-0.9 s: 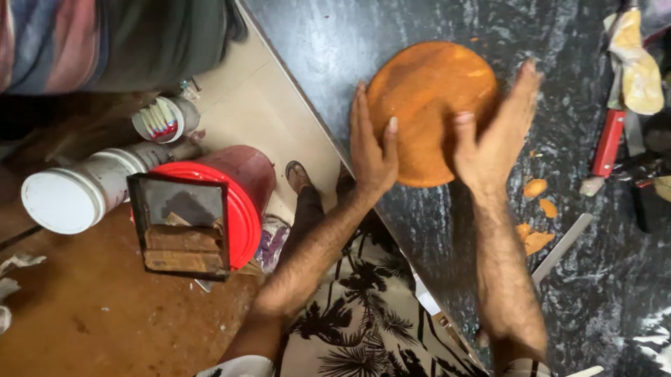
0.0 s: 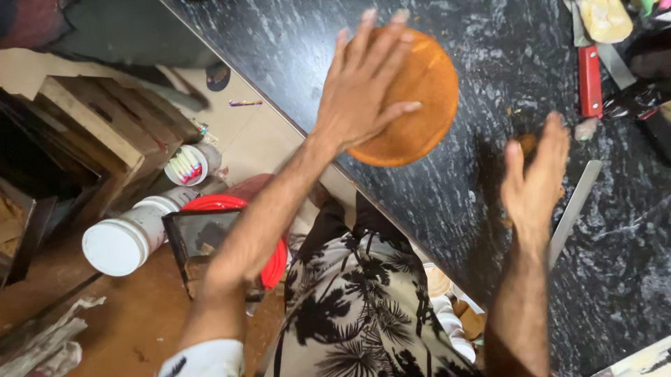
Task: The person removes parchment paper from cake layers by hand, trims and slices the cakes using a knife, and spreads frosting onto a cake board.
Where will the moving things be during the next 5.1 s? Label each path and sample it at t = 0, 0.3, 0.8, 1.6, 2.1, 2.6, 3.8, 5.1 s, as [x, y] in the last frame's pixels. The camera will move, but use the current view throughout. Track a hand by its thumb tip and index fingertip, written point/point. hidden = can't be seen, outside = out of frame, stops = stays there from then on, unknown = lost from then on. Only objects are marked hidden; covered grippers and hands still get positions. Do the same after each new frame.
round orange cake layer: [396, 98] [414, 76] [380, 88] outside outside [257, 4] [234, 82] [234, 82]
round cake layer with parchment paper: hidden hidden hidden outside outside [222, 162] [450, 237] [444, 223]
left hand: [403, 93]/[387, 30] [424, 85]/[428, 21] [332, 81]/[288, 51] [311, 55]/[272, 15] outside [201, 186]/[202, 166] [439, 228]/[473, 189] [454, 188]/[479, 154]
right hand: [511, 145]/[552, 119] [532, 189]/[540, 168] [396, 122]/[442, 91] [470, 39]/[500, 24] [453, 39]/[494, 15] [341, 52]/[385, 30] [449, 234]/[457, 233] [443, 240]/[453, 233]

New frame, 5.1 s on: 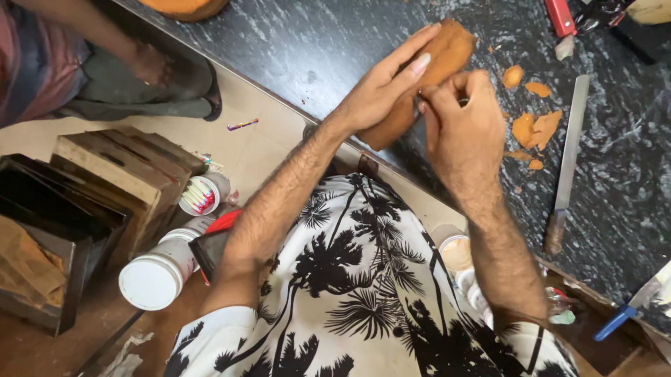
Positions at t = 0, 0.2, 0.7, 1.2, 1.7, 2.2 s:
left hand: [422, 65]/[434, 30] [439, 71]/[449, 37] [428, 56]/[435, 25] [417, 53]/[425, 25] [411, 40]/[438, 38] [432, 58]/[444, 20]
right hand: [424, 105]/[428, 92] [438, 102]/[448, 92] [434, 102]/[445, 86] [434, 97]/[440, 90] [470, 99]/[451, 83] [449, 92]/[453, 84]

